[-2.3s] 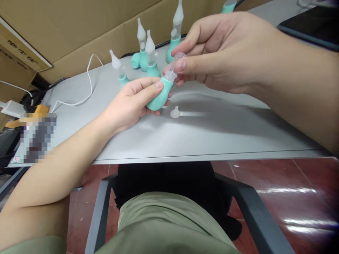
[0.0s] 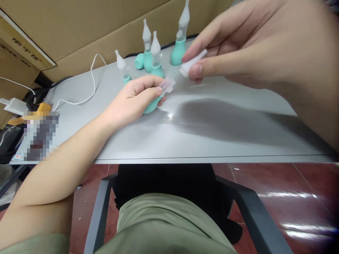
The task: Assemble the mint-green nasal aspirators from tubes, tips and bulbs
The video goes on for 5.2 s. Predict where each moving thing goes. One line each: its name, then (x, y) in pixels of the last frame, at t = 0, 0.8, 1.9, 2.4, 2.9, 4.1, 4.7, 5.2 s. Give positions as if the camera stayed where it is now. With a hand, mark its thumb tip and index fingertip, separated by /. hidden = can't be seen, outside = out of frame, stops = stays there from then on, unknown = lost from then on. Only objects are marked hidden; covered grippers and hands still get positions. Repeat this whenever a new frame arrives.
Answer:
mint-green aspirator bulb: (153, 104) (150, 102) (149, 102) (148, 105) (149, 107) hidden (184, 68) (180, 62)
clear aspirator tube: (167, 86) (168, 89) (165, 95) (165, 100) (165, 104) hidden (190, 49) (188, 48)
white aspirator tip: (191, 65) (177, 83) (172, 92) (171, 98) (169, 101) hidden (195, 33) (194, 31)
mint-green aspirator bulb: (127, 80) (127, 80) (127, 80) (127, 80) (127, 80) (127, 80) (131, 87) (136, 92)
left hand: (160, 88)/(167, 94) (187, 90)/(166, 108) (168, 98)/(166, 110) (166, 103)/(158, 116) (165, 105)/(158, 117) (147, 52)/(141, 36) (137, 79)/(125, 71) (139, 83)/(129, 76)
right hand: (179, 72)/(179, 59) (171, 86)/(173, 80) (168, 93)/(176, 93) (172, 98)/(179, 102) (171, 99)/(178, 105) unknown

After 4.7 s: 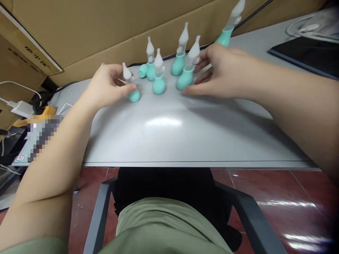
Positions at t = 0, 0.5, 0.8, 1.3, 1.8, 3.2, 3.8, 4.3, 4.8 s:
mint-green aspirator bulb: (134, 94) (140, 98) (148, 101) (158, 104) (160, 108) (162, 93) (154, 90) stops
clear aspirator tube: (130, 82) (133, 84) (140, 88) (147, 95) (148, 99) (146, 120) (159, 119) (156, 117) (154, 116)
white aspirator tip: (127, 72) (125, 74) (131, 82) (137, 90) (139, 93) (142, 107) (156, 109) (157, 107) (158, 105)
left hand: (141, 87)/(130, 78) (143, 91)/(133, 84) (152, 93)/(141, 88) (162, 98)/(151, 95) (159, 104)/(153, 99) (158, 129)/(159, 113) (165, 133)/(160, 124) (168, 124)/(156, 123) (164, 125)/(160, 121)
right hand: (184, 94)/(196, 71) (170, 114)/(176, 104) (145, 109)/(148, 93) (150, 111)/(161, 110) (153, 117)/(169, 113) (151, 101)/(166, 97) (156, 88)/(160, 81) (150, 118)/(155, 112) (147, 116)/(161, 108)

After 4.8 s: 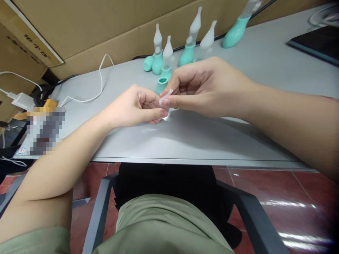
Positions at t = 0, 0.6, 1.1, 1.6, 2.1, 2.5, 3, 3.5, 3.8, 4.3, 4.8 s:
clear aspirator tube: (159, 111) (156, 103) (156, 96) (157, 93) (159, 96) (159, 95) (157, 90) (159, 97) stops
white aspirator tip: (165, 99) (166, 131) stops
small translucent valve cap: hidden (160, 103) (162, 94) (162, 90) (164, 93) (164, 92) (163, 88) (164, 93) stops
left hand: (170, 120)/(165, 116) (163, 117)/(159, 106) (174, 107)/(161, 98) (180, 98)/(160, 96) (185, 100)/(162, 98) (182, 99)/(162, 98) (172, 96)/(159, 94) (182, 100)/(162, 98) (183, 102)/(164, 99) (176, 107)/(164, 100) (169, 107)/(163, 99)
right hand: (153, 110)/(167, 102) (169, 129)/(170, 133) (158, 96)/(165, 97) (157, 90)/(166, 95) (155, 93)/(170, 98) (156, 96)/(172, 99) (155, 92)/(167, 93) (161, 91)/(170, 100) (157, 91)/(172, 100) (154, 98)/(163, 94) (152, 97)/(165, 96)

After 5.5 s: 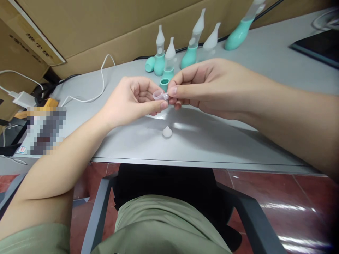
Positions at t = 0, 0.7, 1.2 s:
clear aspirator tube: (159, 96) (160, 97) (159, 106)
small translucent valve cap: (166, 96) (168, 95) (173, 110)
left hand: (175, 109)/(161, 100) (171, 107)/(160, 101) (164, 116)/(164, 110)
right hand: (162, 94)/(168, 98) (156, 92)/(171, 98) (178, 110)/(175, 111)

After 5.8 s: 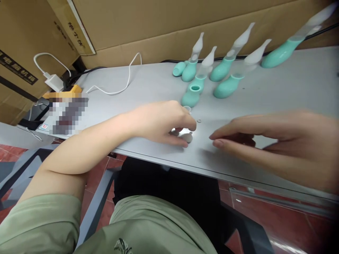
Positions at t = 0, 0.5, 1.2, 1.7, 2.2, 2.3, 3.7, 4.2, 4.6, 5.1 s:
white aspirator tip: (186, 138) (202, 104) (202, 98) (201, 105) (202, 100) (201, 100) (200, 106) (182, 125) stops
small clear valve insert: hidden hidden hidden hidden hidden hidden (208, 107) (195, 130) (196, 131) (198, 132)
left hand: (181, 138)/(185, 139) (208, 106)/(192, 109) (207, 103)/(207, 101) (203, 111)/(205, 112) (201, 105)/(201, 104) (201, 105)/(202, 105) (205, 113)/(209, 112) (173, 126)/(182, 135) (180, 130)/(185, 131) (183, 108)/(197, 105)
right hand: (213, 137)/(219, 142) (215, 96)/(200, 101) (192, 105)/(201, 98) (190, 111)/(206, 107) (193, 105)/(203, 105) (193, 104)/(203, 105) (200, 105)/(203, 101) (204, 129)/(198, 135) unknown

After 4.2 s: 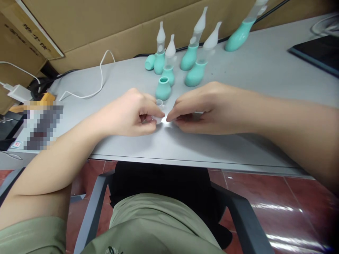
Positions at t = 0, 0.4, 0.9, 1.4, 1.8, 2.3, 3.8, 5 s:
mint-green aspirator bulb: (168, 74) (168, 74) (168, 74) (168, 74) (168, 74) (167, 77) (201, 83) hidden
white tip with clear tube: (171, 52) (171, 52) (171, 52) (171, 52) (171, 52) (168, 53) (186, 56) (181, 50)
left hand: (149, 122)/(159, 129) (157, 125)/(161, 125) (154, 103)/(167, 98) (153, 98)/(162, 96) (155, 75)/(153, 68) (167, 76)/(160, 61) (215, 81)/(197, 72) (217, 61)/(199, 50)

